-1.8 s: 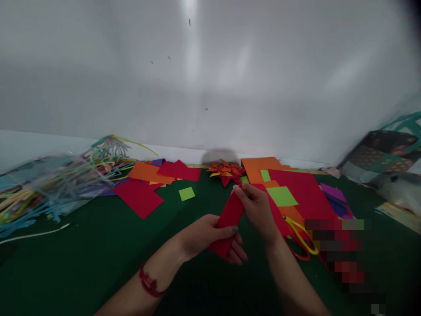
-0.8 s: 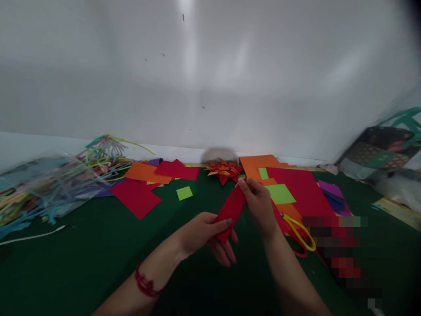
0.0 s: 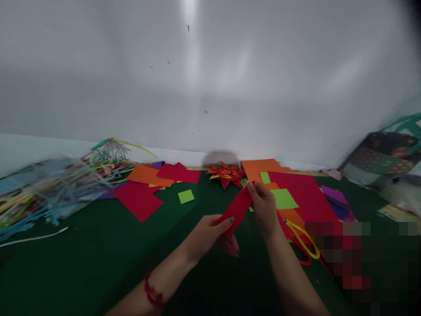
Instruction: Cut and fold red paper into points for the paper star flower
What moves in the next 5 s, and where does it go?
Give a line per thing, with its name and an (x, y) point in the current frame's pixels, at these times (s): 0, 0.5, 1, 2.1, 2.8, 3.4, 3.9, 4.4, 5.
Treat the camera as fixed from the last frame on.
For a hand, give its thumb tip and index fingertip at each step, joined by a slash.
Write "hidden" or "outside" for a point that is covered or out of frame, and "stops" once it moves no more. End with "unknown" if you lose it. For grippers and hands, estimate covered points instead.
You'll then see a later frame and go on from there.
red paper strip: (236, 211) (236, 212) (220, 226) (237, 209) (226, 209) (215, 231) (218, 228) (225, 236) (223, 238)
left hand: (234, 215)/(239, 228) (232, 216)/(235, 228) (228, 212)/(236, 226) (232, 212)/(236, 227) (223, 210)/(221, 223) (221, 217)/(220, 221) (224, 219)/(221, 225) (223, 236)/(223, 241) (222, 236)/(222, 246)
right hand: (249, 184)/(251, 194) (247, 185)/(248, 194) (233, 191)/(233, 201) (251, 183)/(251, 192) (241, 192)/(240, 200) (220, 205)/(223, 214) (225, 203)/(228, 211) (238, 215)/(236, 223) (234, 215)/(233, 223)

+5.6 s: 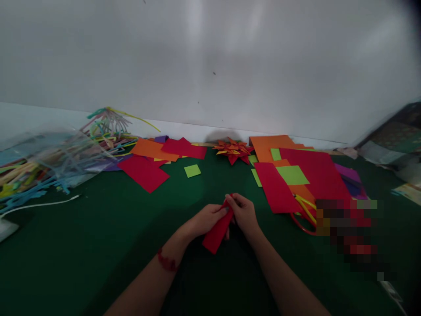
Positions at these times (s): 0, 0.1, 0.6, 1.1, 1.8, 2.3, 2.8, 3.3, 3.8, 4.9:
red paper strip: (220, 226) (218, 226) (218, 227) (219, 219) (216, 224) (218, 221) (222, 212) (224, 218) (225, 219) (228, 212)
left hand: (229, 207)/(233, 221) (229, 208)/(232, 221) (229, 210)/(232, 225) (228, 204)/(231, 215) (218, 193)/(218, 203) (218, 193)/(221, 199) (223, 199)/(223, 210) (226, 203)/(224, 214) (229, 208)/(228, 220) (233, 215)/(232, 226)
right hand: (227, 197)/(228, 207) (228, 197)/(228, 207) (230, 196)/(230, 207) (232, 192)/(228, 203) (224, 202)/(227, 208) (226, 200)/(228, 207) (232, 195)/(234, 202) (228, 198)/(231, 206) (230, 199)/(233, 206) (235, 194)/(237, 203)

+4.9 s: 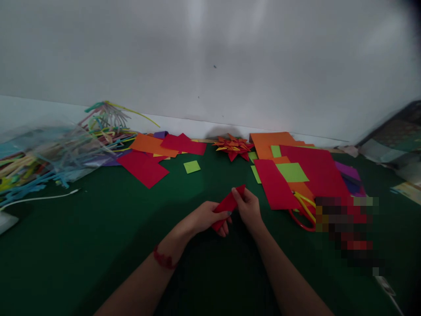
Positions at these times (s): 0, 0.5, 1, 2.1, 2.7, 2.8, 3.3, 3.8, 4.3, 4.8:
red paper strip: (227, 208) (234, 203) (222, 221) (225, 217) (234, 203) (233, 203) (234, 204) (228, 213) (225, 216) (227, 213)
left hand: (232, 211)/(230, 222) (233, 215)/(234, 223) (230, 208)/(236, 221) (235, 214)/(237, 226) (234, 215)/(236, 227) (233, 214)/(236, 227) (235, 212)/(238, 226) (231, 205)/(236, 211) (225, 202)/(225, 213) (229, 202)/(233, 214)
right hand: (234, 190)/(236, 199) (240, 187)/(241, 194) (226, 198)/(229, 207) (229, 196)/(232, 204) (240, 187)/(241, 194) (240, 187)/(241, 194) (241, 186)/(242, 193) (233, 192)/(235, 199) (229, 195)/(233, 203) (232, 193)/(233, 200)

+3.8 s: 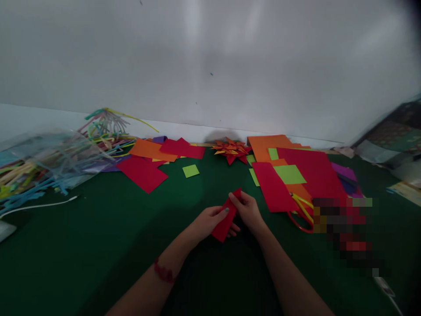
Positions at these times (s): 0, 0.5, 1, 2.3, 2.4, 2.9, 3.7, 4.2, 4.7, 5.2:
red paper strip: (226, 217) (224, 220) (226, 217) (229, 213) (228, 213) (232, 206) (222, 218) (224, 213) (225, 213) (224, 219)
left hand: (230, 208)/(234, 214) (224, 205)/(224, 216) (227, 205)/(232, 217) (231, 211)/(237, 226) (231, 212)/(235, 227) (233, 218)/(235, 228) (231, 215)/(234, 222) (230, 214)/(232, 223) (229, 210)/(233, 226) (227, 207)/(232, 219)
right hand: (231, 195)/(233, 202) (227, 199)/(231, 207) (230, 196)/(231, 203) (234, 193)/(235, 200) (233, 193)/(235, 200) (238, 189)/(240, 196) (229, 196)/(230, 204) (228, 196)/(230, 204) (232, 193)/(233, 201) (229, 196)/(230, 203)

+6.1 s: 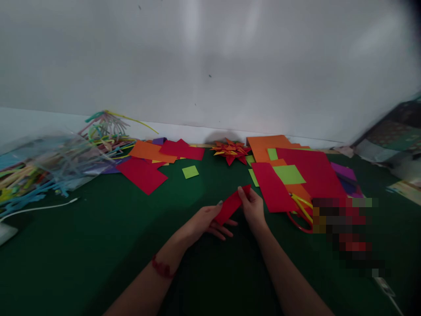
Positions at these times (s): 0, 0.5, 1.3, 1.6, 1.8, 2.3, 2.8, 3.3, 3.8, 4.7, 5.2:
red paper strip: (232, 205) (235, 202) (233, 201) (234, 203) (232, 197) (231, 203) (227, 193) (228, 193) (230, 196) (228, 204) (230, 210)
left hand: (222, 203)/(232, 211) (227, 204)/(232, 209) (231, 208)/(237, 212) (227, 204)/(237, 213) (226, 202)/(234, 210) (226, 202)/(231, 210) (220, 198)/(220, 199) (211, 192)/(217, 198) (224, 201)/(222, 210) (225, 206)/(226, 211) (230, 213)/(230, 217)
right hand: (240, 189)/(241, 197) (244, 187)/(244, 193) (244, 187)/(243, 194) (246, 187)/(244, 193) (250, 185)/(237, 196) (250, 185)/(240, 191) (242, 187)/(237, 191) (240, 187)/(236, 192) (240, 188)/(239, 196) (246, 185)/(233, 187) (245, 186)/(234, 190)

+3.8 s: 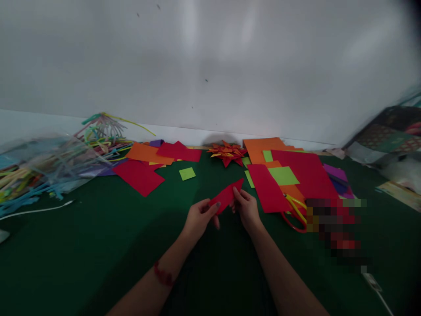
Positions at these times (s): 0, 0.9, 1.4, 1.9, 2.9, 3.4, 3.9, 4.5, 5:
red paper strip: (226, 197) (223, 205) (226, 211) (219, 220) (213, 195) (199, 196) (202, 197) (202, 196) (209, 197)
left hand: (219, 202)/(218, 211) (221, 207)/(222, 211) (226, 214)/(226, 217) (222, 208)/(226, 214) (212, 201)/(207, 189) (195, 191)/(196, 185) (198, 190)/(203, 184) (205, 194)/(206, 194) (201, 193)/(204, 199)
right hand: (236, 189)/(234, 197) (241, 186)/(229, 188) (240, 187)/(229, 191) (233, 189)/(221, 197) (233, 192)/(234, 199) (230, 191)/(232, 195) (232, 192)/(228, 193) (222, 195)/(222, 183) (221, 197)/(218, 198)

